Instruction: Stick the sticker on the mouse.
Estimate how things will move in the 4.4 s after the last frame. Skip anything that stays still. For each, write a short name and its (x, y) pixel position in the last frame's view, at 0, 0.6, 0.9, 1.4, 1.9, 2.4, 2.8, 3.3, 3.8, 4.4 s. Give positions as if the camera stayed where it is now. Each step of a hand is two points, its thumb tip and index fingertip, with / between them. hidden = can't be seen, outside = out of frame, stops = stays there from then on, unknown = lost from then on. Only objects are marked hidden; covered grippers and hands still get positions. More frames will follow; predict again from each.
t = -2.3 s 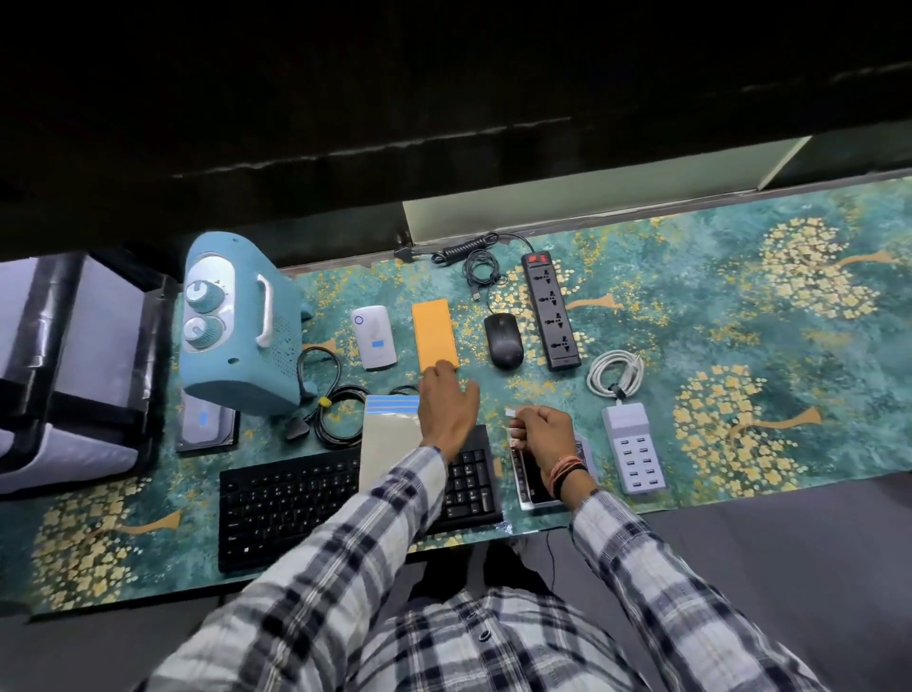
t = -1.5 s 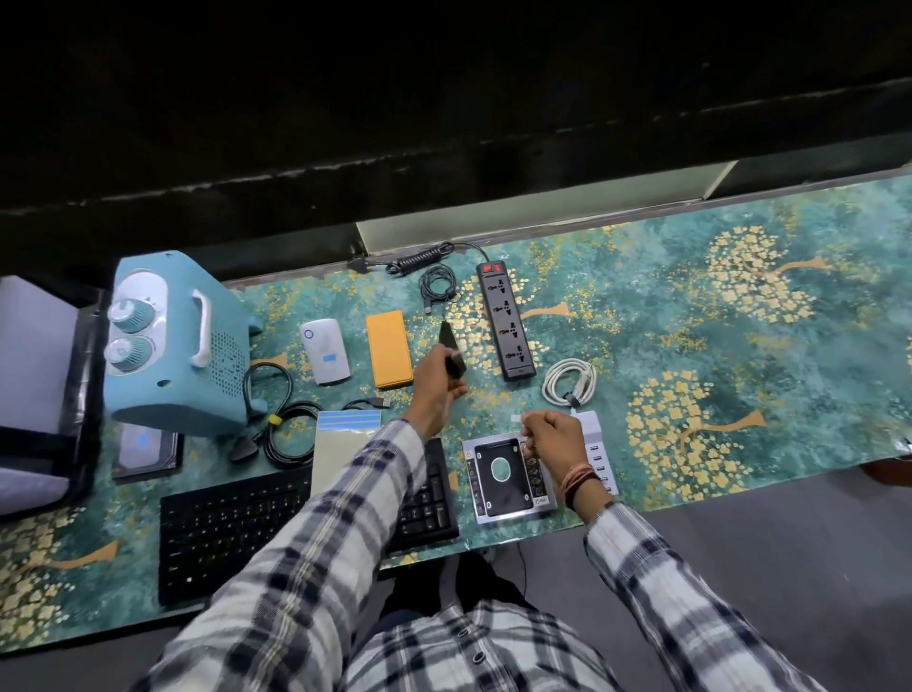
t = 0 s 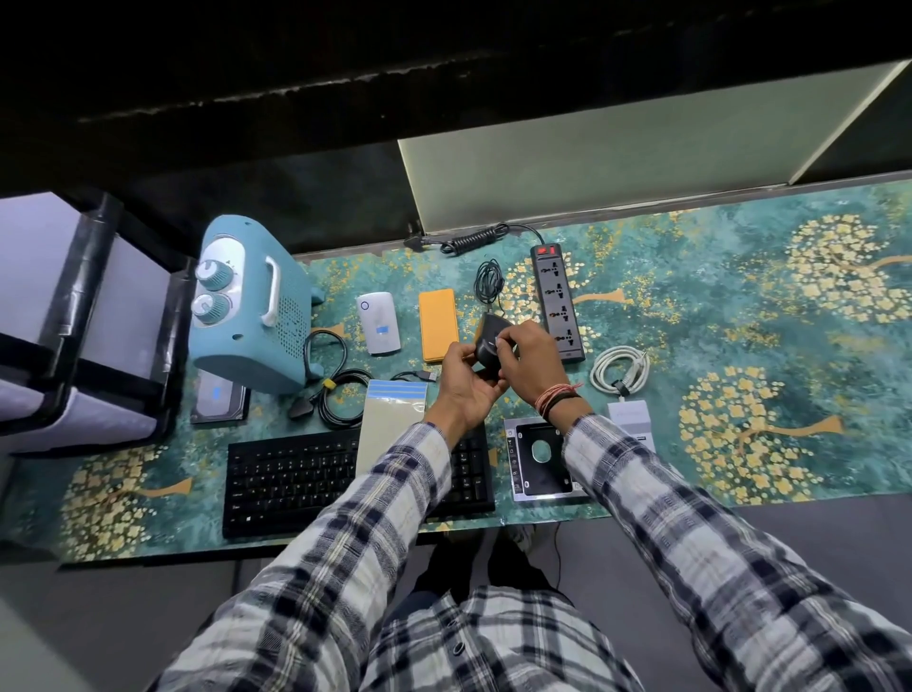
sheet of blue stickers: (389, 419) (389, 419) (389, 419) (389, 419) (389, 419) (389, 419) (400, 435) stops
left hand: (479, 350)/(495, 356) (476, 353)/(496, 357) (475, 355)/(495, 360) (496, 342)/(486, 332) (516, 347)/(498, 342) (497, 350)/(470, 339) (395, 411)/(348, 396) (402, 400)/(381, 410) (406, 392)/(403, 397) (411, 397)/(418, 391)
right hand: (503, 341)/(501, 344) (512, 348)/(499, 337) (514, 353)/(497, 352) (542, 366)/(526, 369) (579, 379)/(564, 378) (557, 375)/(542, 375) (470, 391)/(456, 396) (439, 397)/(429, 398) (449, 397)/(441, 396) (415, 386)/(423, 382)

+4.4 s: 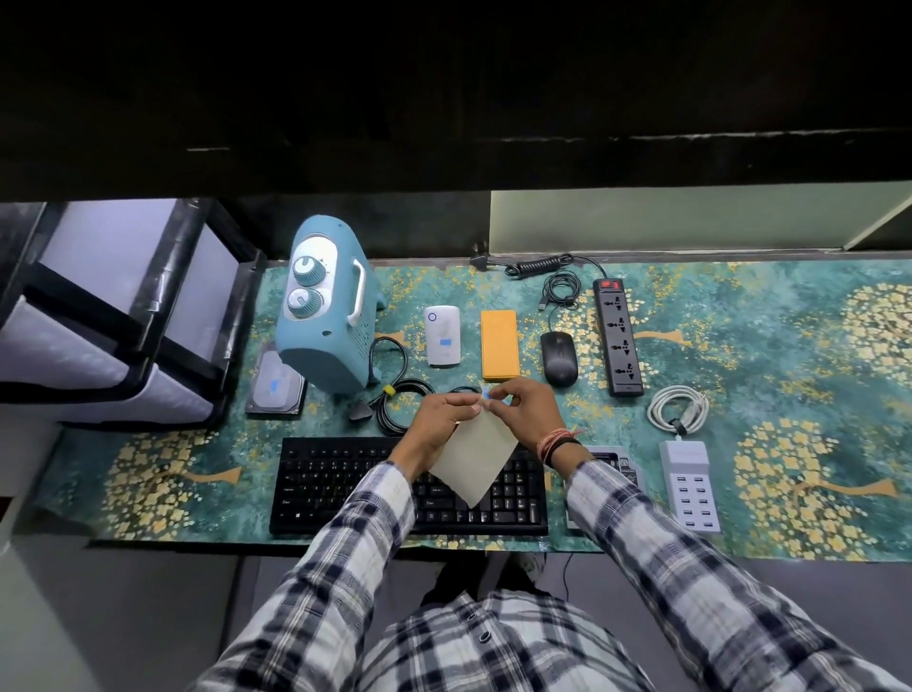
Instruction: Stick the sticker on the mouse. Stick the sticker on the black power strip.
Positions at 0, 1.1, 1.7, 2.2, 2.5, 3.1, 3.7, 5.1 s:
sheet of blue stickers: (473, 448) (464, 456) (472, 421) stops
small blue sticker: (486, 392) (541, 395) (639, 377) (647, 378) (636, 360) hidden hidden hidden
left hand: (479, 412)/(487, 407) (437, 430)/(454, 418) (560, 399)/(564, 386) (640, 373)/(630, 379) (619, 359)/(617, 372) (612, 351)/(620, 362) (617, 349)/(622, 361) (612, 349)/(614, 361)
right hand: (485, 401)/(491, 398) (543, 395)/(544, 413) (642, 386)/(650, 396) (655, 381)/(655, 376) (644, 357)/(639, 357) (637, 344)/(629, 342) (648, 343)/(640, 341) (642, 390)/(637, 384)

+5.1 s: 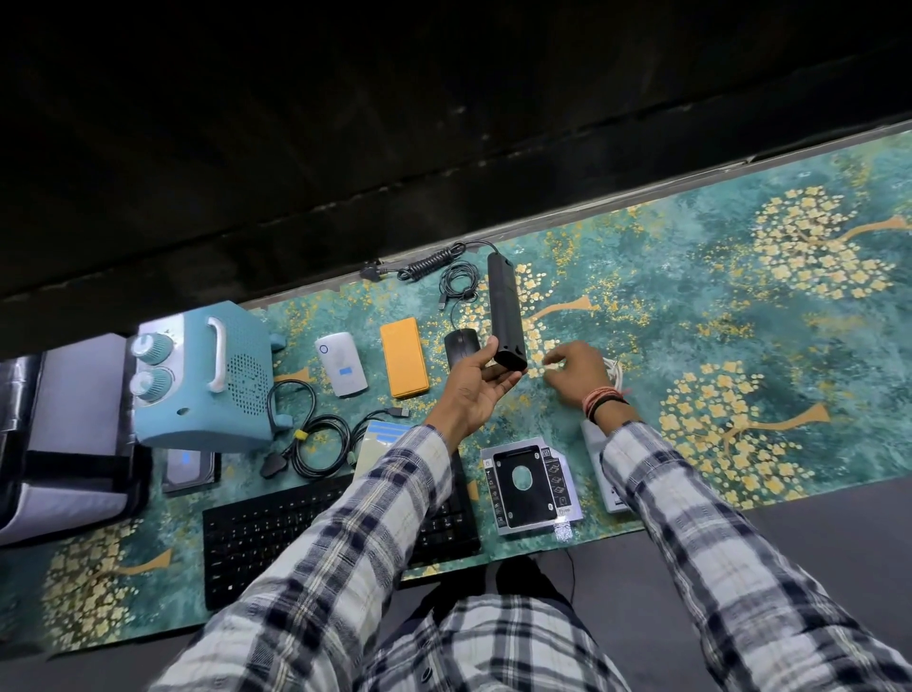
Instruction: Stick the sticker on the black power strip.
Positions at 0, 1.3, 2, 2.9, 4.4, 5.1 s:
sheet of blue stickers: (376, 448) (376, 448) (376, 448) (376, 448) (376, 448) (400, 490)
left hand: (500, 343)/(509, 352) (499, 342)/(510, 350) (498, 342)/(511, 348) (496, 344)/(507, 351) (526, 407)/(539, 383) (379, 449)/(357, 445)
right hand: (549, 374)/(545, 367) (525, 322)/(533, 335) (530, 331)/(536, 342) (517, 335)/(523, 332) (551, 365)/(550, 374) (457, 434)/(451, 436)

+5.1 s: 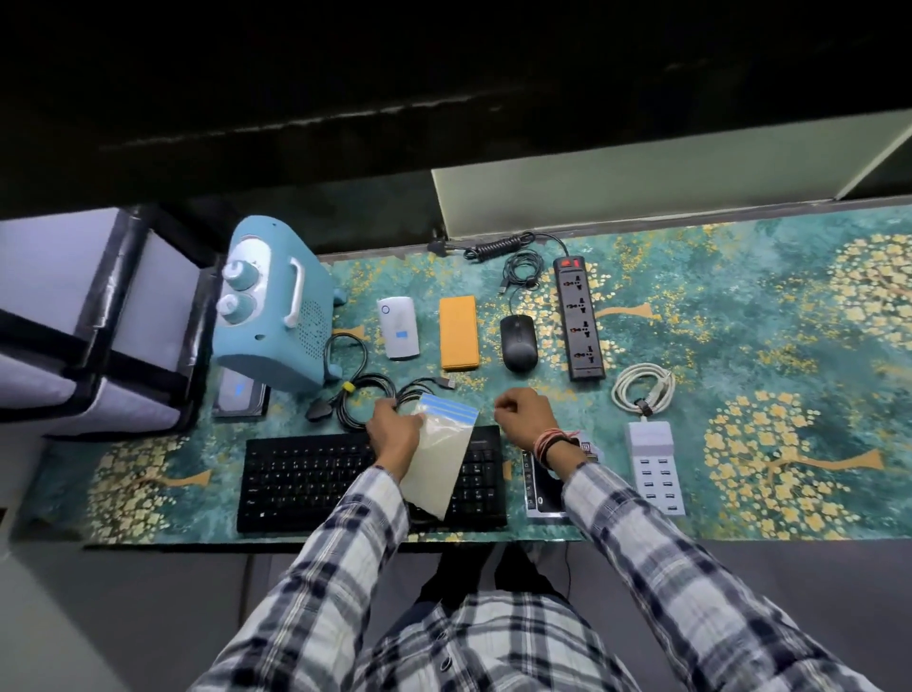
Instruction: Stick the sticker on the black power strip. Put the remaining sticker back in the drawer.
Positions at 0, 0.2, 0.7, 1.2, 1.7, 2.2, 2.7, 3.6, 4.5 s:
sheet of blue stickers: (439, 455) (437, 439) (276, 459) outside outside outside outside outside hidden
lavender plastic drawer: (135, 382) (135, 382) (135, 382) (135, 382) (133, 399) (143, 447) (137, 460) (138, 452) (141, 403)
left hand: (422, 414)/(401, 407) (428, 399)/(427, 399) (295, 388)/(321, 391) (60, 474)/(109, 455) (13, 444)/(59, 434) (32, 525)/(78, 504) (35, 525)/(43, 510) (16, 526)/(40, 509) (2, 452)/(48, 437)
right hand: (502, 413)/(495, 414) (480, 409)/(489, 417) (399, 388)/(391, 376) (148, 422)/(141, 416) outside/(28, 439) outside (6, 465)/(21, 455) (63, 489)/(74, 478) (45, 470)/(71, 448)

